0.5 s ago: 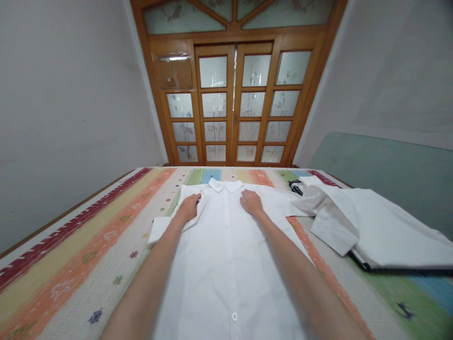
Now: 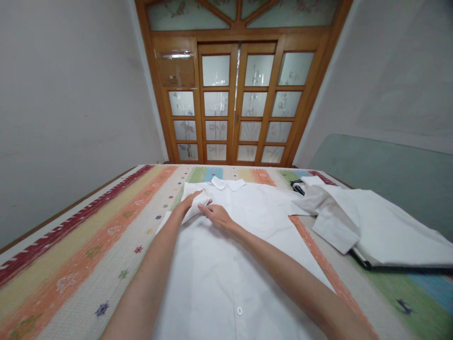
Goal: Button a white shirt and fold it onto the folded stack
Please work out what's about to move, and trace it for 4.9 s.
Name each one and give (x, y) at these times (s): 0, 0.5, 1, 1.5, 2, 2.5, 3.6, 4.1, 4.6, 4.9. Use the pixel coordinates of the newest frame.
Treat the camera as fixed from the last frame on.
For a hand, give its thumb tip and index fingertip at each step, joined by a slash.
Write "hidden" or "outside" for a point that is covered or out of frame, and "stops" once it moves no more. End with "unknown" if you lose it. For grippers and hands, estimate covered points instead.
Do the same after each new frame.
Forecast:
right hand: (200, 208)/(206, 220) (197, 203)/(200, 209) (217, 194)/(220, 194) (261, 182)/(255, 173) (263, 200)/(261, 190) (272, 196)/(271, 189) (276, 190)/(282, 185) (274, 194)/(276, 191) (273, 195)/(270, 191) (271, 196)/(270, 190)

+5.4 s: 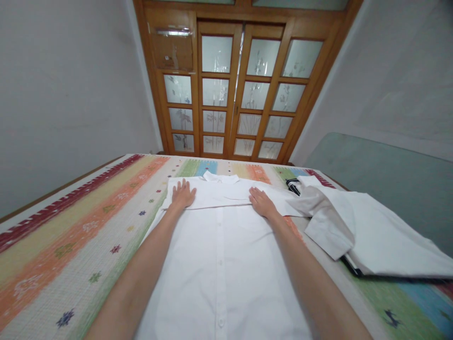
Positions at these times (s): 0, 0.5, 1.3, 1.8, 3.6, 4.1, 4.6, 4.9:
left hand: (194, 189)/(189, 183) (166, 189)/(164, 189) (164, 206)/(165, 201) (163, 207)/(166, 206) (170, 183)/(173, 185) (168, 182)/(170, 183) (168, 181)/(171, 180) (184, 181)/(182, 178)

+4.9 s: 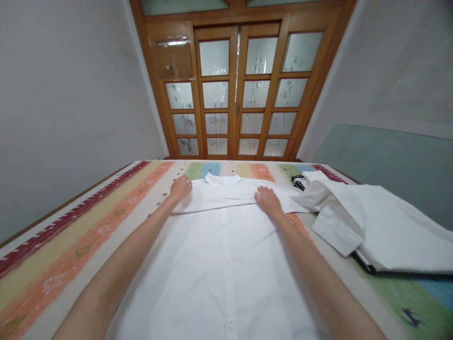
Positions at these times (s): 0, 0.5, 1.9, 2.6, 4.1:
white button-up shirt: (226, 257) (229, 262) (225, 246) (226, 247) (221, 249)
left hand: (188, 184)/(186, 181) (192, 203)/(185, 197) (195, 192)/(187, 186) (199, 196)/(190, 189) (206, 191)/(202, 185)
right hand: (257, 195)/(257, 190) (258, 196)/(255, 189) (250, 191)/(251, 186) (243, 195)/(246, 188) (248, 199)/(253, 191)

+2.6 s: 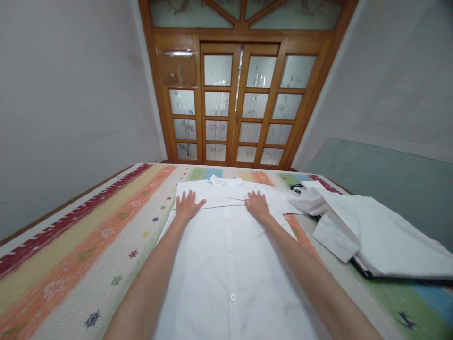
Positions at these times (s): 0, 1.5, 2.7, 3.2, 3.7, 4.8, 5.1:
left hand: (205, 201)/(194, 193) (211, 197)/(206, 191) (204, 193)/(198, 188) (200, 195)/(194, 189) (200, 195)/(195, 188) (213, 188)/(212, 184) (214, 187)/(211, 182)
right hand: (247, 201)/(248, 194) (252, 206)/(255, 198) (256, 205)/(258, 198) (260, 199)/(265, 195) (264, 198)/(270, 194) unknown

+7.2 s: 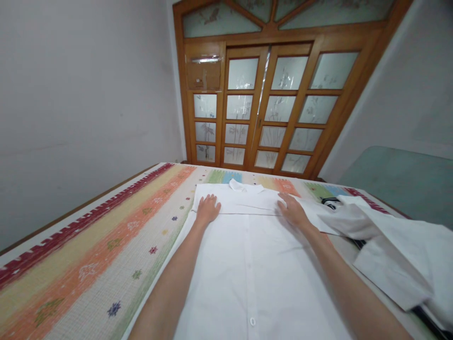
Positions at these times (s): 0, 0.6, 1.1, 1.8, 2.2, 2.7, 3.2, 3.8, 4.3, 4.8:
right hand: (278, 202)/(277, 196) (256, 197)/(257, 195) (256, 195)/(259, 193) (256, 195)/(258, 194) (257, 195)/(258, 194) (258, 194)/(259, 191) (256, 195)/(257, 194) stops

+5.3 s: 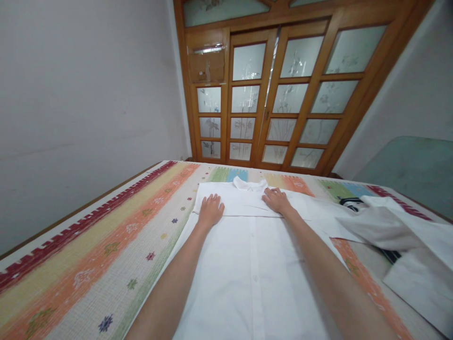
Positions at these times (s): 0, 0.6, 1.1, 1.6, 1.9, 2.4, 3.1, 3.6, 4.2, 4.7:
white button-up shirt: (255, 266) (255, 269) (256, 268) (256, 269) (254, 271) (254, 271) (254, 271) (256, 273) (255, 281) (255, 270)
right hand: (264, 196)/(265, 195) (266, 193)/(266, 192) (264, 194)/(264, 192) (264, 194)/(262, 188) (268, 200)/(268, 193) (295, 222)/(296, 211) (369, 254)/(370, 237) (452, 297)/outside (368, 202)/(349, 196) (244, 197)/(240, 198)

